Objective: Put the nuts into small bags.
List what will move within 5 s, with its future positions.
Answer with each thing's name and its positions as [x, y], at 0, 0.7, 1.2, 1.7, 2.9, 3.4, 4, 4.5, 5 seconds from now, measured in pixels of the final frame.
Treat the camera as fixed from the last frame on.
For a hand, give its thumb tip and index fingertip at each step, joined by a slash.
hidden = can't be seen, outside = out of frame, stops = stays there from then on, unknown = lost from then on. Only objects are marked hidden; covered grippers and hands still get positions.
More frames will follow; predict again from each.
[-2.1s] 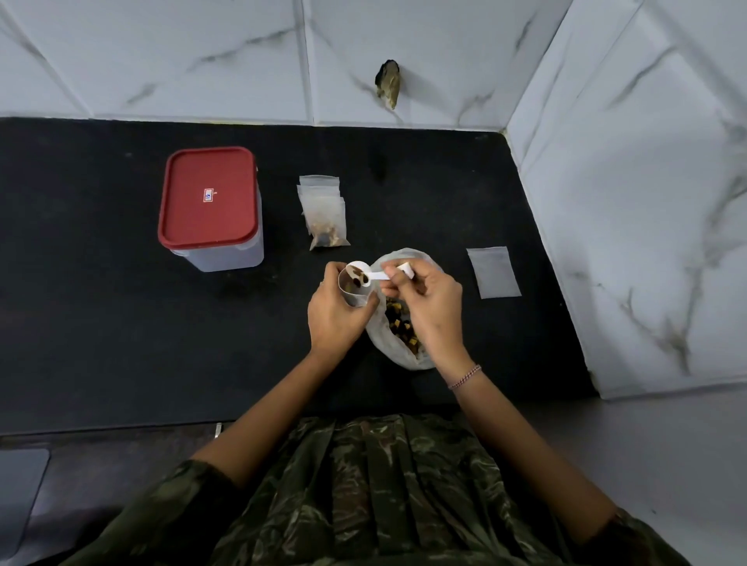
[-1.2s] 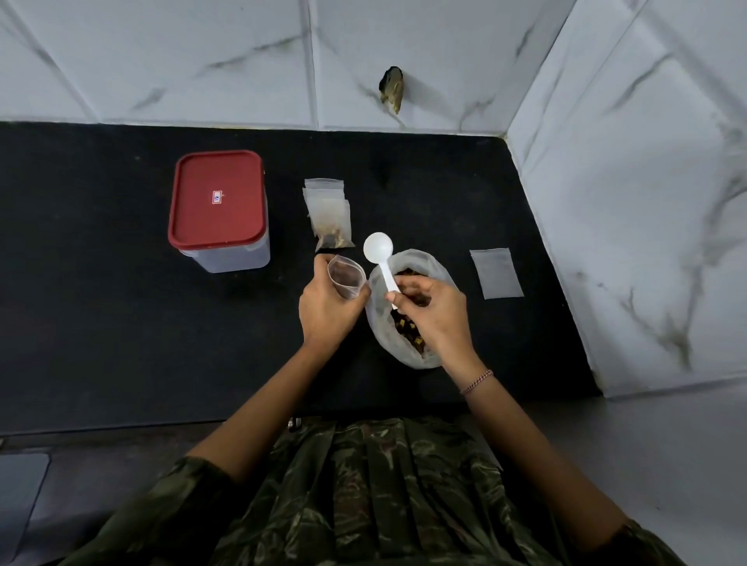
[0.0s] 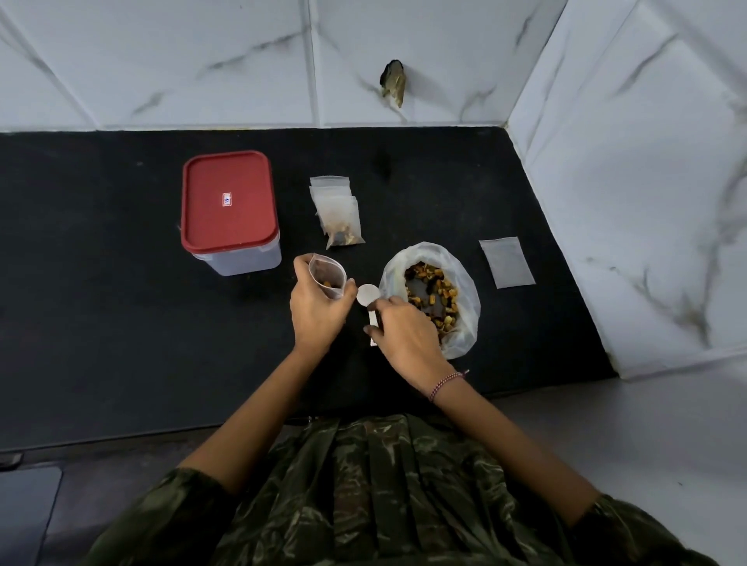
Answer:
small clear zip bag: [328, 278] [347, 253] [365, 236] [353, 231] [356, 233] [352, 234] [345, 236] [342, 234] [339, 227]
left hand: [355, 281]/[323, 259] [342, 243]/[331, 241] [338, 218]/[352, 235] [328, 206]/[337, 219] [329, 201]/[331, 217] [343, 223]/[340, 230] [333, 231]/[320, 225] [328, 221]/[313, 211] [332, 241]/[320, 214]
right hand: [365, 320]/[371, 299] [348, 274]/[348, 266] [358, 230]/[358, 235] [362, 213]/[363, 215] [368, 207]/[362, 215] [371, 206]/[360, 216] [358, 222]/[371, 203] [354, 221]/[352, 209] [341, 241]/[348, 212]

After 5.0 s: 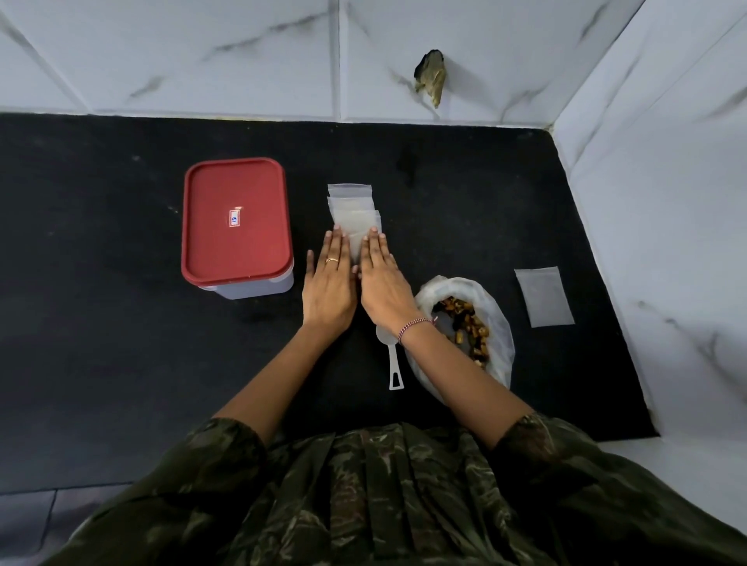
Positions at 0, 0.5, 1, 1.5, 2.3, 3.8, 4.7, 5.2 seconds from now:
small clear zip bag: [544, 296] [544, 296] [544, 296] [544, 296] [535, 296] [500, 267] [424, 297] [395, 291]
left hand: [350, 264]/[339, 231] [350, 256]/[344, 222] [354, 252]/[344, 217] [398, 250]/[373, 215] [552, 266]/[532, 267] [502, 264]/[518, 272] [452, 330]/[408, 263] [424, 310]/[393, 281]
right hand: [362, 266]/[370, 232] [360, 259]/[369, 227] [365, 253]/[375, 219] [407, 253]/[417, 215] [546, 291]/[557, 259] [511, 284]/[539, 250] [440, 292]/[448, 288] [432, 287]/[425, 276]

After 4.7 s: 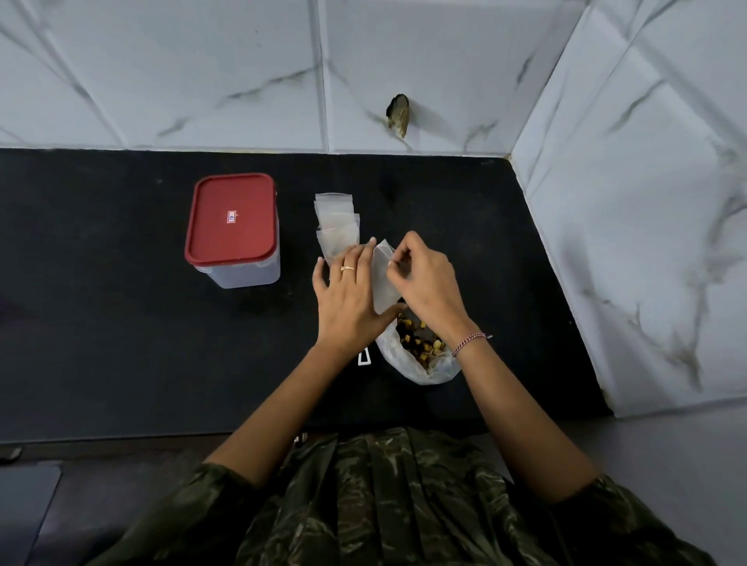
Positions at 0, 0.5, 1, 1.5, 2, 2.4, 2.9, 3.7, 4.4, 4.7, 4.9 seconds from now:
white plastic measuring spoon: [363, 352] [363, 352] [363, 352] [363, 352] [354, 318] [408, 304] [429, 296] [429, 281] [426, 292] [430, 291] [425, 299]
small clear zip bag: [384, 278] [362, 276] [355, 280] [337, 297] [330, 312] [333, 310] [361, 318] [372, 325] [376, 331] stops
left hand: [406, 302]/[366, 244] [381, 285]/[356, 261] [380, 287]/[362, 262] [359, 295]/[341, 281] [356, 310]/[338, 294] [357, 308]/[341, 297] [380, 319]/[367, 300] [388, 329]/[377, 307] [389, 336]/[378, 313] [394, 338]/[378, 311] [395, 341]/[376, 314]
right hand: [390, 262]/[396, 259] [377, 252]/[373, 245] [357, 273]/[344, 256] [374, 294]/[376, 291] [354, 329]/[351, 314] [401, 314]/[415, 294] [442, 318]/[433, 305] [434, 297]/[433, 300] [433, 306]/[428, 316] [441, 295]/[432, 303] [438, 303]/[428, 308]

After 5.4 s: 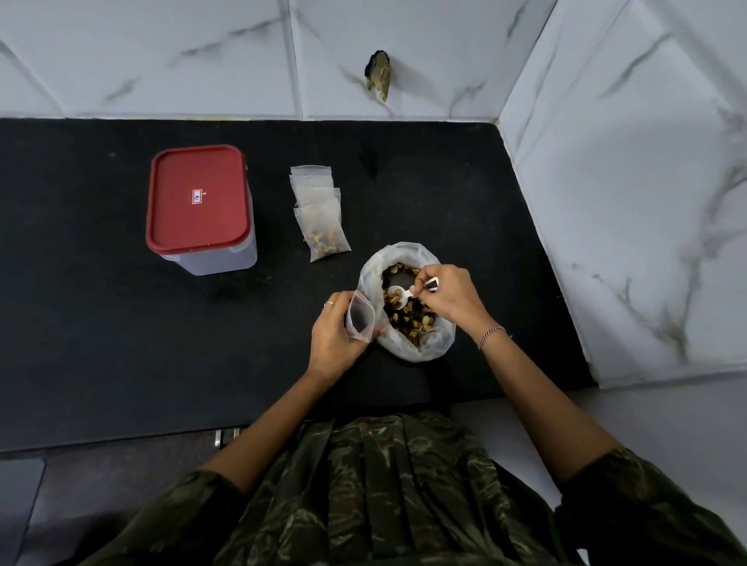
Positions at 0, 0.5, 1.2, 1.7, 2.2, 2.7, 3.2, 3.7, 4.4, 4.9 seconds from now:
white plastic measuring spoon: [411, 293] [408, 297] [422, 291] [387, 281] [365, 298] [420, 275] [416, 283] [418, 295] [425, 299] [416, 271]
small clear zip bag: [361, 317] [360, 318] [356, 306] [354, 299] [350, 294] [349, 302] [358, 318] [360, 318] [357, 312] [354, 294]
left hand: [385, 326]/[365, 302] [385, 325]/[363, 305] [386, 313]/[357, 288] [378, 297]/[358, 279] [374, 297]/[355, 280] [372, 300]/[352, 288] [377, 318]/[360, 306] [380, 318]/[362, 308] [380, 312]/[357, 296] [378, 293]/[353, 281]
right hand: [415, 289]/[412, 292] [408, 294]/[409, 292] [430, 290]/[438, 292] [397, 277]/[403, 283] [378, 305]/[373, 315] [425, 278]/[427, 285] [427, 289]/[421, 298] [432, 295]/[423, 307] [438, 301]/[429, 298] [426, 270]/[428, 273]

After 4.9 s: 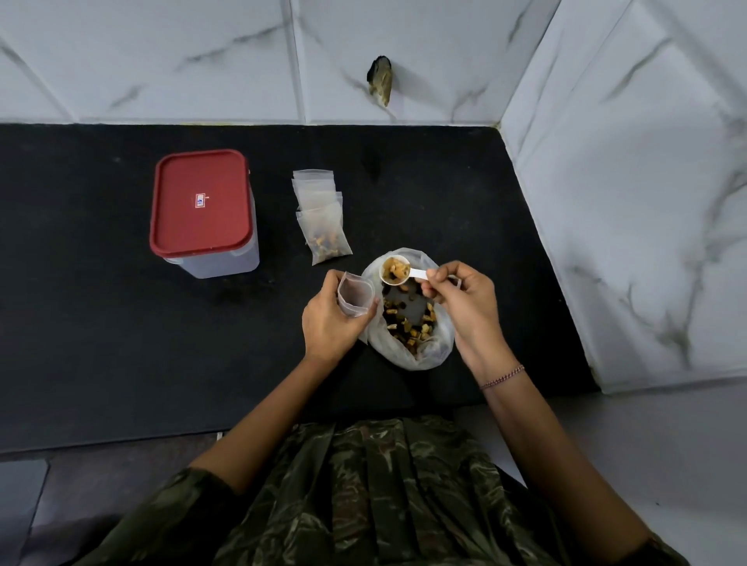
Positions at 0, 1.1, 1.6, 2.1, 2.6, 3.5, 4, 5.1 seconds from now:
white plastic measuring spoon: [417, 274] [425, 266] [431, 281] [407, 301] [404, 302] [399, 302] [410, 303] [378, 279]
left hand: [379, 296]/[354, 284] [376, 294]/[355, 281] [377, 297]/[356, 286] [374, 305]/[355, 294] [374, 302]/[356, 298] [375, 307]/[353, 300] [376, 310]/[356, 299] [372, 291]/[348, 276]
right hand: [427, 274]/[428, 277] [434, 271]/[442, 273] [437, 286]/[433, 287] [415, 302]/[407, 308] [410, 301]/[409, 298] [404, 302]/[405, 299] [416, 304]/[419, 303] [388, 279]/[395, 280]

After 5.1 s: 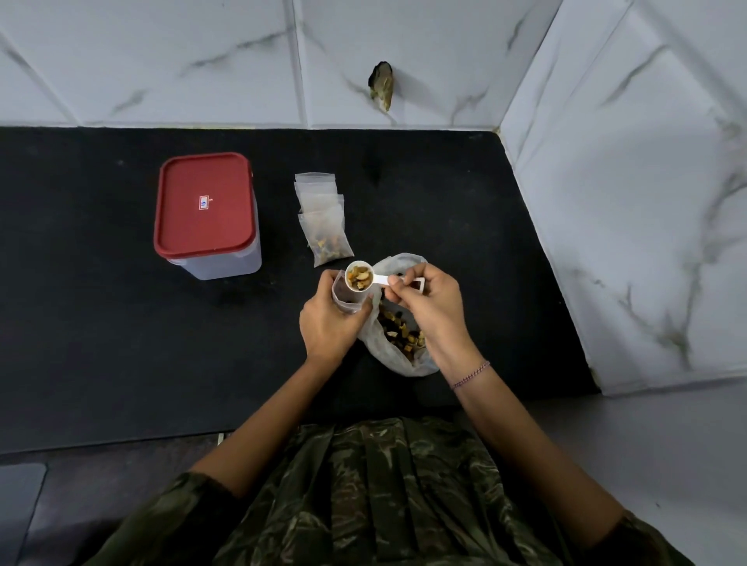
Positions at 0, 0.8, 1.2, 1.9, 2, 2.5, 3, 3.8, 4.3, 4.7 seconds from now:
white plastic measuring spoon: [381, 280] [364, 284] [363, 289] [370, 298] [373, 296] [351, 351] stops
small clear zip bag: [349, 295] [343, 289] [343, 287] [340, 291] [336, 293] [305, 291] [305, 291] [312, 277] [312, 253] [322, 253]
left hand: [375, 293]/[351, 278] [366, 288]/[344, 273] [367, 288]/[346, 272] [362, 297]/[345, 282] [357, 295]/[338, 284] [327, 286]/[304, 279] [330, 289]/[309, 278] [296, 255]/[307, 262] [287, 231]/[301, 244] [304, 234]/[310, 248]
right hand: [390, 280]/[398, 281] [380, 295]/[372, 283] [385, 301]/[373, 281] [378, 304]/[380, 299] [379, 305]/[382, 299] [360, 351]/[356, 353] [324, 335]/[337, 298] [318, 267]/[315, 268] [336, 239]/[325, 251] [342, 230]/[337, 245]

